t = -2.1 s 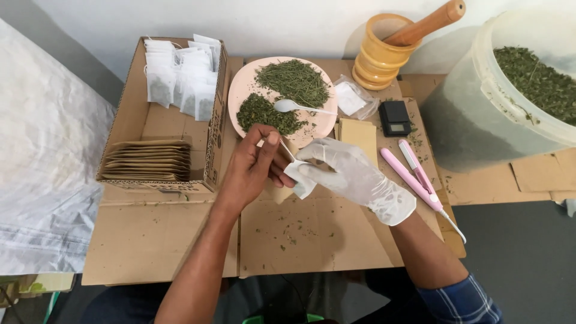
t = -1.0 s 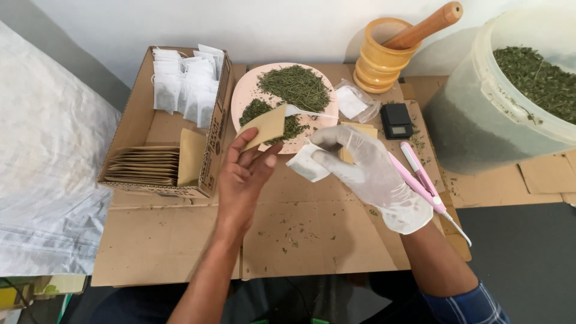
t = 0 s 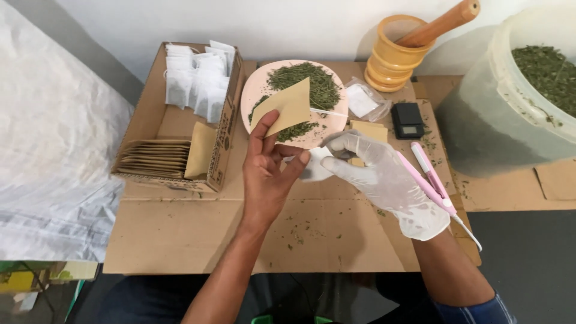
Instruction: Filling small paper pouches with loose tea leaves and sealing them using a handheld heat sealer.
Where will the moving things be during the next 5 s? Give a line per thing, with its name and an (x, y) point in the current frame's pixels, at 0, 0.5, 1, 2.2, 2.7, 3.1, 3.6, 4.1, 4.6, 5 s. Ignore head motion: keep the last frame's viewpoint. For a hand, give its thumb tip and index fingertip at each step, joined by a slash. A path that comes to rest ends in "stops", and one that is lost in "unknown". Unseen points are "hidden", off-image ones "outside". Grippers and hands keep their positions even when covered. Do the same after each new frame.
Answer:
white tea bag: (315, 165) (317, 155) (366, 125) (345, 177) (342, 166) (331, 153) (336, 170) (331, 179) (329, 177) (323, 175)
brown paper pouch: (284, 108) (285, 110) (314, 168) (313, 167) (317, 164) (317, 157) stops
left hand: (308, 156)/(272, 115) (302, 154)/(271, 115) (291, 156)/(299, 158) (292, 152)/(300, 158) (303, 144)/(306, 153) (301, 139)/(305, 147) (300, 145)/(277, 117) (325, 147)/(314, 130) (316, 149)/(322, 132) (316, 147)/(321, 126)
right hand: (317, 160)/(320, 154) (325, 153)/(320, 152) (380, 124)/(385, 112) (350, 157)/(334, 145) (350, 151)/(335, 144) (344, 153)/(331, 148) (337, 151)/(334, 145) (326, 158)/(334, 163) (318, 153)/(318, 159) (320, 157)/(324, 153)

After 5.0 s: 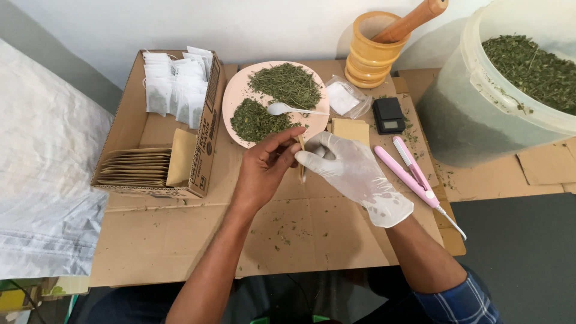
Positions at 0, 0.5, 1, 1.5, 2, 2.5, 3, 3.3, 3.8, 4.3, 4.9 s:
white tea bag: (304, 175) (306, 179) (309, 183) (300, 189) (304, 194) (326, 190) (323, 200) (319, 204) (313, 210) (304, 210) hidden
brown paper pouch: (301, 157) (278, 153) (281, 160) (283, 160) (285, 162) (297, 169) (300, 177) (300, 178) (299, 183) (297, 182) (302, 187)
left hand: (295, 147)/(299, 127) (309, 149)/(315, 131) (270, 138)/(255, 105) (274, 141)/(247, 100) (273, 141)/(248, 97) (316, 201)/(315, 137) (309, 208)/(320, 151) (310, 204)/(319, 156) (306, 221)/(311, 155) (299, 212)/(304, 151) (301, 207)/(307, 155)
right hand: (300, 157)/(305, 153) (304, 161)/(309, 156) (307, 160)/(310, 158) (293, 163)/(295, 170) (291, 166)/(300, 178) (318, 171)/(313, 168) (305, 180)/(311, 178) (303, 181)/(312, 180) (308, 179)/(306, 182) (307, 188)/(294, 183) (306, 188)/(291, 174)

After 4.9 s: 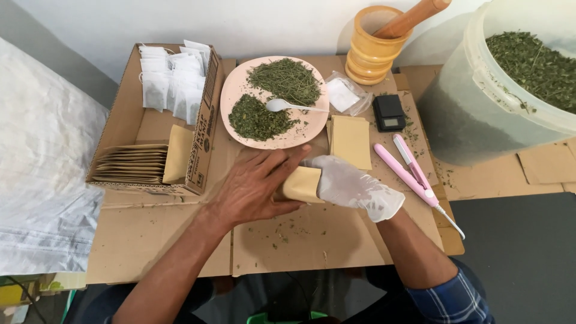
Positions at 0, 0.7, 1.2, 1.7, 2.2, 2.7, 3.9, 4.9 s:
white tea bag: hidden hidden hidden (314, 162) (309, 157) (299, 144) (293, 157) (284, 167)
brown paper pouch: (301, 184) (298, 185) (292, 175) (283, 171) (292, 176) (287, 164) (279, 164) (276, 169)
left hand: (299, 204)/(306, 152) (302, 217)/(304, 159) (302, 195)/(297, 144) (305, 195)/(278, 147) (317, 202)/(285, 149) (316, 180)/(274, 141) (304, 167)/(272, 147) (293, 166)/(270, 156)
right hand: (305, 185)/(290, 171) (317, 177)/(308, 165) (299, 177)/(292, 151) (330, 159)/(319, 151) (315, 166)/(310, 153) (306, 155)/(296, 139) (296, 163)/(295, 150) (289, 174)/(283, 159)

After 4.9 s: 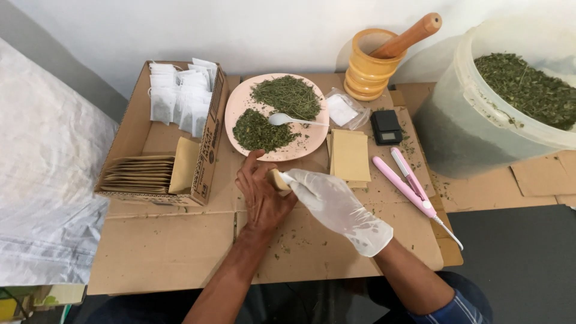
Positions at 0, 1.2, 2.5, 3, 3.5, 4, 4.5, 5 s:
white tea bag: (286, 178) (312, 158) hidden hidden hidden hidden hidden hidden
brown paper pouch: (278, 180) (287, 172) (284, 176) (285, 190) (285, 185) (286, 181) (291, 189) (296, 187)
left hand: (295, 178)/(273, 168) (255, 164)/(273, 154) (264, 176)/(275, 175) (288, 192)/(289, 182) (250, 176)/(273, 152) (244, 169)/(280, 160) (291, 188)/(294, 164) (289, 195)/(291, 187)
right hand: (292, 185)/(285, 170) (319, 167)/(306, 158) (297, 182)/(284, 168) (298, 199)/(288, 192) (291, 199)/(278, 187) (292, 206)/(280, 184) (294, 201)/(282, 191) (300, 198)/(287, 187)

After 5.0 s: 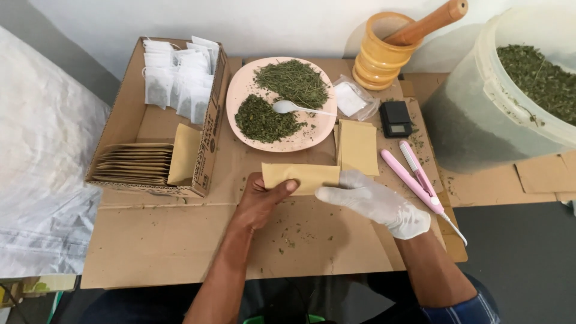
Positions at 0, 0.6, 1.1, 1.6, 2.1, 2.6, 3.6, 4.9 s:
brown paper pouch: (301, 178) (298, 173) (294, 170) (276, 163) (294, 168) (309, 187) (286, 188) (288, 192)
left hand: (292, 185)/(294, 178) (290, 176)/(292, 185) (287, 163)/(297, 165) (264, 167)/(266, 156) (285, 173)/(285, 167) (309, 166)/(311, 162) (282, 160)/(281, 154) (275, 167)/(277, 166)
right hand: (309, 192)/(295, 179) (307, 181)/(296, 171) (303, 180)/(298, 165) (322, 167)/(328, 144) (319, 160)/(317, 168) (318, 165)/(321, 157) (299, 162)/(294, 151) (302, 173)/(290, 172)

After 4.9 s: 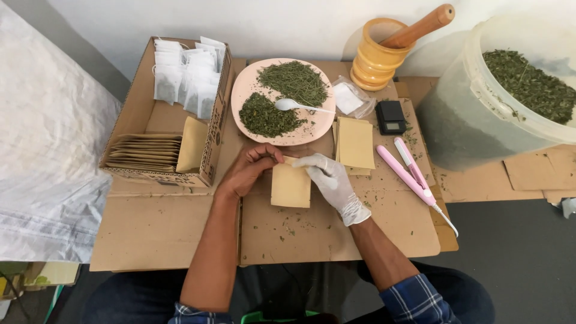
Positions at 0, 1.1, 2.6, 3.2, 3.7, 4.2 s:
brown paper pouch: (292, 183) (292, 184) (294, 180) (289, 176) (302, 161) (297, 157)
left hand: (279, 159)/(281, 158) (294, 159)/(298, 154) (295, 164)/(296, 146) (291, 151)/(293, 152) (301, 163)/(301, 152) (293, 161)/(293, 154)
right hand: (305, 165)/(294, 163) (298, 166)/(301, 163) (306, 159)/(303, 150) (309, 158)/(307, 163) (401, 151)/(417, 128) (399, 191)/(414, 170)

